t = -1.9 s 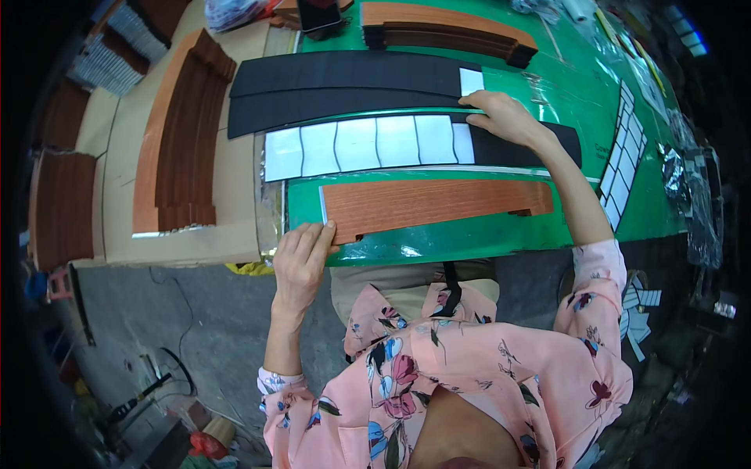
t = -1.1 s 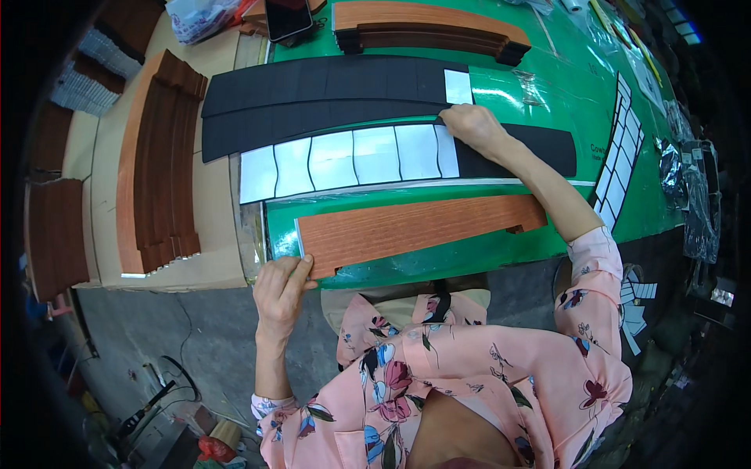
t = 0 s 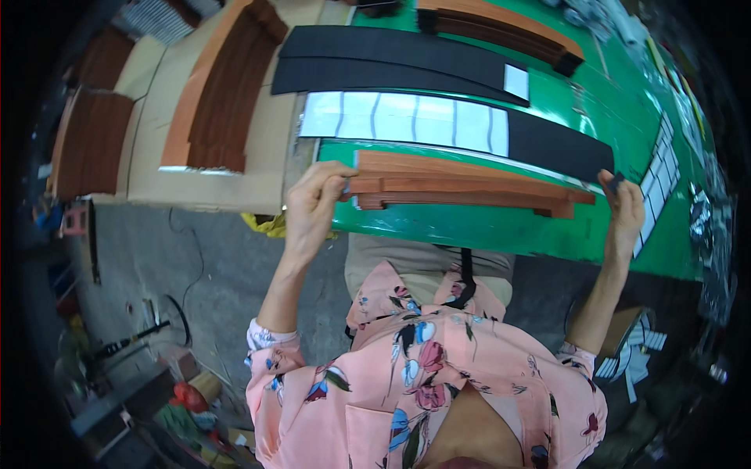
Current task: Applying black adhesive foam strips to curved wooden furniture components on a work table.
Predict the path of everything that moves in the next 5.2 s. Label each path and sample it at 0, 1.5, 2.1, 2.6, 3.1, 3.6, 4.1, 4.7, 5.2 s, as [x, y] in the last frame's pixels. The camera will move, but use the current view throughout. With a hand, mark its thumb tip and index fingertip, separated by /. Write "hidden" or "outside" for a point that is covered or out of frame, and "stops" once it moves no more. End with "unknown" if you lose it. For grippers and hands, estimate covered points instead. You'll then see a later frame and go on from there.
curved wooden panel: [469, 189] [497, 182] [502, 182] [493, 194] [482, 195] [470, 207] [470, 207] [461, 190] [467, 191]
black foam pad: [615, 183] [376, 181] [377, 183] [375, 187] [351, 187] [345, 200] [345, 200] [344, 184] [344, 183]
black foam pad: hidden hidden hidden hidden hidden hidden [564, 72] [588, 174] [571, 185]
left hand: [336, 177]/[347, 176] [377, 194]/[369, 171] [376, 195]/[368, 172] [365, 198]/[371, 179] [388, 207]/[381, 175] [472, 108]/[475, 86] [467, 105]/[474, 84] [557, 197]/[557, 174] [559, 192]/[555, 178]
right hand: [621, 185]/[614, 179] [384, 189]/[373, 169] [388, 190]/[378, 165] [406, 207]/[387, 185] [541, 85]/[537, 74] [509, 73]/[506, 69] [570, 67]/[557, 65] [590, 180]/[589, 167] [578, 192]/[582, 178]

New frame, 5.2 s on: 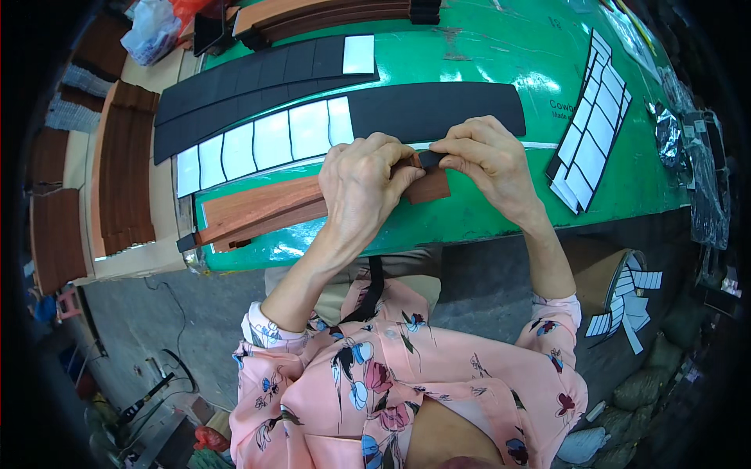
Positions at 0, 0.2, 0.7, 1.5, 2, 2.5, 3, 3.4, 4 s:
curved wooden panel: [319, 203] [319, 204] [319, 205] [321, 205] [328, 199] [302, 99] outside outside outside
black foam pad: [431, 158] [427, 159] [424, 158] [448, 156] [448, 160] hidden hidden hidden hidden
left hand: [416, 173]/[405, 157] [416, 174]/[405, 158] [415, 175]/[403, 158] [413, 175]/[430, 155] [250, 221]/[228, 195] [170, 169]/[177, 160] [250, 29]/[247, 18] [191, 127]/[195, 109] [231, 250]/[213, 224]
right hand: [444, 164]/[442, 145] [442, 165]/[437, 145] [441, 167]/[434, 144] [453, 165]/[455, 150] [467, 151]/[460, 147] [506, 93]/[497, 79] outside [496, 69]/[487, 64] [448, 199]/[452, 167]

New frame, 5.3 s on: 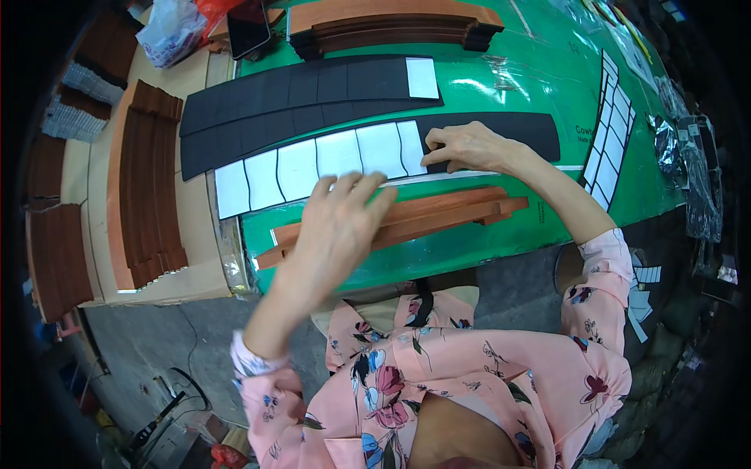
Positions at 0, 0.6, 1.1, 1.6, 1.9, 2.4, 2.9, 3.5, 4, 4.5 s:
curved wooden panel: [401, 223] [401, 223] [401, 223] [401, 223] [401, 223] [401, 223] [369, 282] [423, 300] [394, 211] [374, 226]
black foam pad: hidden [440, 166] [442, 158] [463, 133] [459, 165] [427, 182] [473, 181] [517, 215] [551, 237] [471, 216]
left hand: [367, 216]/[391, 189] [376, 197]/[392, 180] [380, 196]/[388, 178] [383, 183]/[392, 170] [411, 171]/[412, 163] [406, 178]/[400, 179] [407, 301]/[414, 283] [422, 331]/[420, 287] [399, 244]/[404, 200] [402, 231]/[412, 200]
right hand: [448, 168]/[427, 163] [441, 177]/[433, 166] [434, 175]/[429, 150] [461, 138]/[461, 119] [464, 160]/[465, 136] [423, 196]/[425, 175] [471, 193]/[471, 173] [517, 226]/[521, 205] [546, 251]/[555, 229] [471, 228]/[473, 207]

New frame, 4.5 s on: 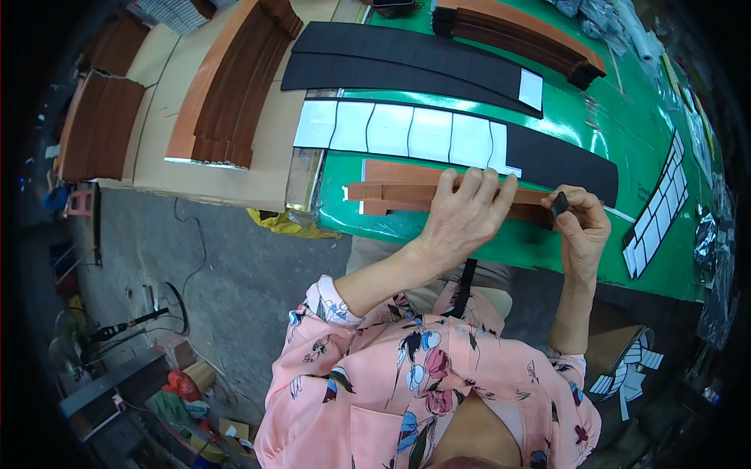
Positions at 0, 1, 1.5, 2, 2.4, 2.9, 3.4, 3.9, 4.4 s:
curved wooden panel: [458, 195] [493, 198] [492, 197] [491, 195] [487, 200] [487, 202] [482, 205] [499, 199] [499, 199]
black foam pad: [560, 204] [388, 189] [376, 197] [373, 196] [378, 199] [372, 198] stops
left hand: [489, 203]/[511, 177] [376, 207]/[366, 182] [380, 208]/[371, 185] [381, 208]/[370, 186] [371, 210]/[377, 195] [367, 210]/[368, 199] [357, 217]/[372, 193] [402, 135]/[415, 112] [490, 108]/[489, 95]
right hand: [555, 216]/[561, 198] [402, 201]/[394, 177] [387, 207]/[378, 188] [387, 206]/[377, 187] [407, 210]/[395, 196] [544, 124]/[538, 111] [517, 101]/[514, 96] [520, 102]/[518, 100] [517, 113]/[509, 103]

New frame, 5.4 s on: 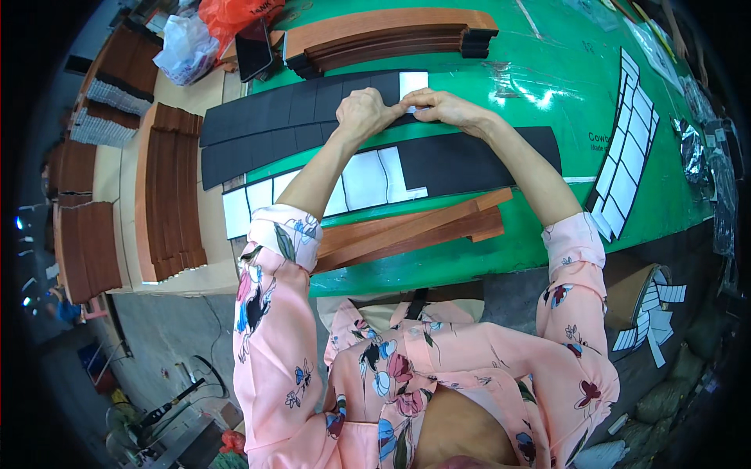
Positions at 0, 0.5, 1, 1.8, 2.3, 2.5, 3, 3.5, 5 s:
curved wooden panel: [399, 234] [399, 234] [399, 234] [399, 234] [399, 234] [399, 234] [399, 234] [399, 234] [393, 253]
black foam pad: hidden hidden [392, 105] [392, 107] [359, 95] [369, 118] [379, 153] [343, 247] [518, 210]
left hand: [403, 112]/[372, 111] [402, 107]/[375, 104] [385, 113]/[379, 112] [383, 120]/[390, 108] [354, 95]/[350, 96] [367, 109]/[362, 109] [359, 164]/[358, 142] [271, 286]/[251, 258] [453, 241]/[460, 222]
right hand: [416, 117]/[399, 103] [415, 111]/[402, 97] [412, 121]/[388, 97] [419, 122]/[398, 108] [441, 108]/[419, 76] [415, 119]/[422, 92] [398, 178]/[396, 150] [359, 258]/[343, 240] [518, 223]/[513, 204]

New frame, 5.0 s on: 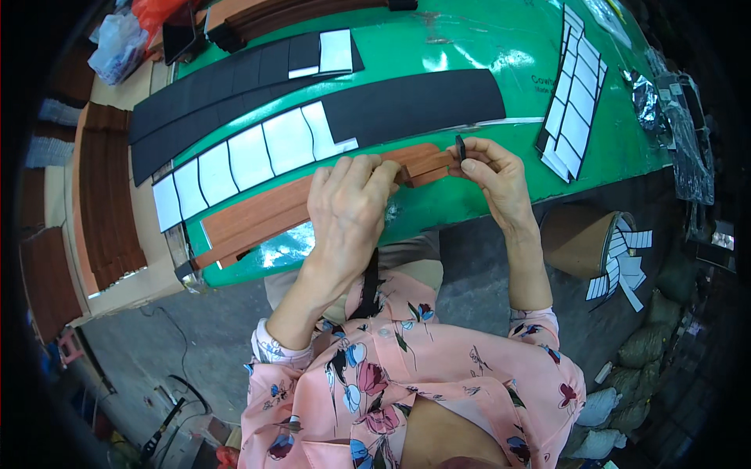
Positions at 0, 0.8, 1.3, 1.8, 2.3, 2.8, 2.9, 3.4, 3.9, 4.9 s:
curved wooden panel: [323, 211] [310, 221] [311, 221] [315, 216] [318, 215] [291, 19] outside outside stops
black foam pad: [184, 270] [186, 274] [186, 276] [183, 279] [204, 268] hidden hidden hidden hidden hidden
black foam pad: [460, 148] [420, 175] [418, 178] [428, 174] [440, 172] hidden hidden hidden hidden hidden
left hand: [389, 188]/[393, 162] [404, 191]/[397, 173] [407, 193]/[405, 170] [401, 200]/[411, 174] [163, 276]/[174, 264] [170, 95]/[166, 78] [188, 52]/[183, 35] [192, 48]/[186, 31] [237, 254]/[230, 236] [237, 258]/[212, 230]
right hand: [461, 161]/[453, 143] [440, 178]/[431, 162] [437, 181]/[428, 164] [446, 186]/[434, 170] [452, 157]/[448, 154] [468, 9]/[466, 1] outside outside [330, 74]/[328, 65] [322, 53]/[315, 47]

